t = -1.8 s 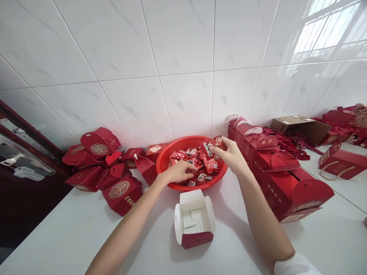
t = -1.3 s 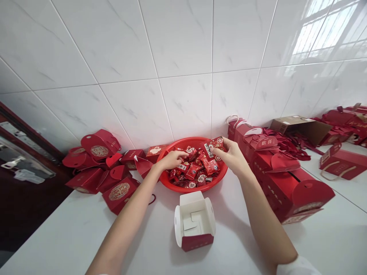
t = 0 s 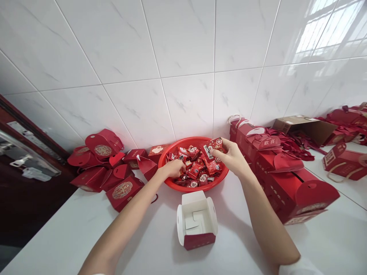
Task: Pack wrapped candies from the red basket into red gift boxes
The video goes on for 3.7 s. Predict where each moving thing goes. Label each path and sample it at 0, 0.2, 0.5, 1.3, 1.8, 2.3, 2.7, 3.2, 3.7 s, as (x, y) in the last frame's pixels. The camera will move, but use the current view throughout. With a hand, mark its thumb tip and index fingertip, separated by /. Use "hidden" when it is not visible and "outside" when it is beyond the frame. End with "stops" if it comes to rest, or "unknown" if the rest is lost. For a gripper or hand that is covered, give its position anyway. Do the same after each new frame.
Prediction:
red candy packets with white labels: (213, 148) (213, 148) (214, 148) (208, 156) (200, 176) (196, 230) hidden hidden hidden
small red wrapped candy: hidden hidden (184, 166) (205, 226) (205, 226) hidden hidden hidden hidden
left hand: (176, 175)/(185, 175) (176, 174)/(185, 173) (183, 170)/(182, 171) (188, 194)/(191, 196) (182, 205)/(187, 201) (180, 209)/(186, 210) (184, 227)/(190, 218) (191, 228)/(194, 207) (196, 224)/(195, 209)
right hand: (211, 150)/(209, 148) (210, 151)/(209, 148) (211, 150)/(209, 148) (204, 158)/(203, 153) (194, 191)/(200, 192) (199, 197)/(196, 192) (212, 229)/(211, 205) (207, 224)/(204, 213) (191, 248)/(201, 213)

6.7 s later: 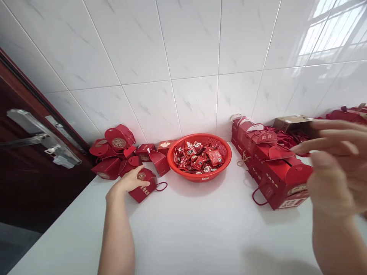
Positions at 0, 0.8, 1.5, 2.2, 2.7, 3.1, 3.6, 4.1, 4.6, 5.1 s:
red gift box with gold emblem and rope handles: (142, 184) (193, 204) (194, 209) (200, 211) (206, 212) (208, 213) (209, 209) (206, 202) stops
orange-red candy packet: (214, 157) (214, 157) (214, 157) (214, 157) (214, 157) (214, 157) (214, 157) (214, 156) (204, 146) (218, 139)
left hand: (149, 183)/(145, 168) (181, 203)/(193, 172) (191, 182)/(195, 190) (197, 190)/(194, 192) (202, 190)/(197, 192) (202, 210)/(198, 196) (200, 224)/(200, 185) (192, 198)/(196, 180) (192, 153)/(196, 148) (198, 150)/(201, 145)
right hand: (299, 152)/(307, 143) (194, 184)/(197, 187) (190, 201)/(193, 205) (201, 213)/(207, 217) (213, 210)/(214, 205) (216, 215)/(221, 198) (215, 198)/(220, 189) (211, 158)/(215, 159) (211, 145)/(208, 143) (219, 139)/(220, 139)

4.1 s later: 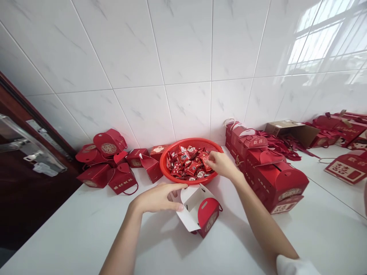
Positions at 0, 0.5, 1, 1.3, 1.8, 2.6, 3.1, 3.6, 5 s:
orange-red candy packet: (207, 162) (198, 152) (211, 144) (210, 145) (212, 144) (210, 145) (210, 145) (210, 145) (205, 147)
red and white wrapped candy: hidden hidden hidden hidden hidden (190, 149) (178, 138) (179, 138) (194, 144)
left hand: (184, 207)/(189, 187) (185, 159)/(189, 154) (192, 155)/(195, 150) (188, 148)/(191, 142) (181, 145)/(187, 145) (191, 152)/(189, 148) (181, 143)/(180, 142) (179, 139)/(179, 143) (193, 147)/(195, 139)
right hand: (204, 164)/(208, 164) (204, 150)/(202, 149) (212, 144)/(214, 144) (212, 145)/(213, 141) (214, 145)/(215, 140) (212, 145)/(214, 141) (212, 144)/(214, 141) (212, 144)/(213, 141) (199, 147)/(200, 153)

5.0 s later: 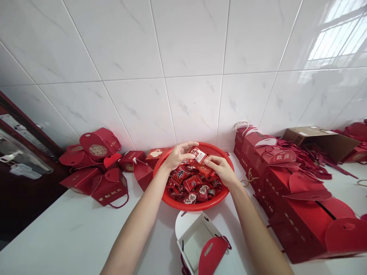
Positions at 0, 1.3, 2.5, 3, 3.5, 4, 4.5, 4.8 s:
orange-red candy packet: (211, 160) (208, 162) stops
left hand: (196, 157)/(199, 146) (183, 162)/(183, 163) (193, 164)/(190, 169) (174, 170)/(179, 168) (172, 186)/(180, 184) (174, 196)/(179, 195) (185, 195)/(179, 193) (177, 172)/(181, 163)

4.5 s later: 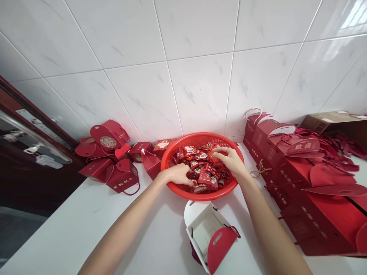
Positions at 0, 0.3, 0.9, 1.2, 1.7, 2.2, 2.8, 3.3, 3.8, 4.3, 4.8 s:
orange-red candy packet: (214, 156) (214, 155) (214, 153) (214, 153) (214, 154) (214, 154) (215, 153) (214, 152) (213, 152) (210, 151) (205, 146)
red candy with white polka dots: hidden hidden hidden (188, 148) (192, 150) (192, 150) (190, 149) (190, 147) (205, 148) (197, 153) (197, 159)
left hand: (192, 185)/(187, 183) (184, 162)/(188, 154) (177, 157)/(180, 152) (185, 150)/(187, 145) (190, 153)/(190, 147) (190, 154)/(190, 148) (184, 152)/(189, 145) (189, 149)/(191, 139) (209, 155)/(204, 140) (201, 156)/(189, 147) (191, 154)/(190, 149)
right hand: (213, 153)/(210, 153) (213, 153)/(210, 152) (214, 153)/(211, 152) (214, 152)/(212, 152) (213, 153)/(211, 153) (213, 153)/(211, 153) (214, 151)/(212, 151) (214, 152)/(212, 151) (205, 148)/(200, 151) (200, 165)/(202, 164) (205, 156)/(208, 163)

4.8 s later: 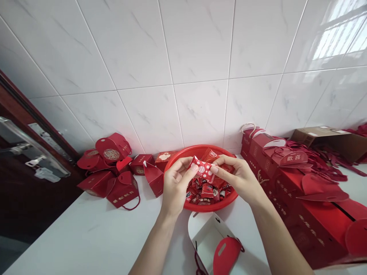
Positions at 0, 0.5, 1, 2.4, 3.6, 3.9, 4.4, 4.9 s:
orange-red candy packet: (210, 157) (213, 156) (213, 157) (219, 155) (232, 152) (235, 149) (234, 150) (225, 157)
red candy with white polka dots: (203, 169) (207, 173) (206, 174) (211, 169) (223, 165) (225, 162) (224, 161) (218, 168)
left hand: (198, 165)/(196, 160) (203, 173)/(202, 165) (199, 171)/(200, 165) (191, 166)/(195, 159) (197, 202)/(194, 203) (200, 187)/(196, 192) (195, 163)/(192, 171) (195, 162)/(191, 179)
right hand: (211, 167)/(213, 173) (215, 163)/(216, 173) (215, 166)/(221, 178) (221, 161)/(225, 172) (232, 159)/(234, 168) (235, 156)/(234, 164) (234, 155)/(234, 164) (223, 161)/(226, 170)

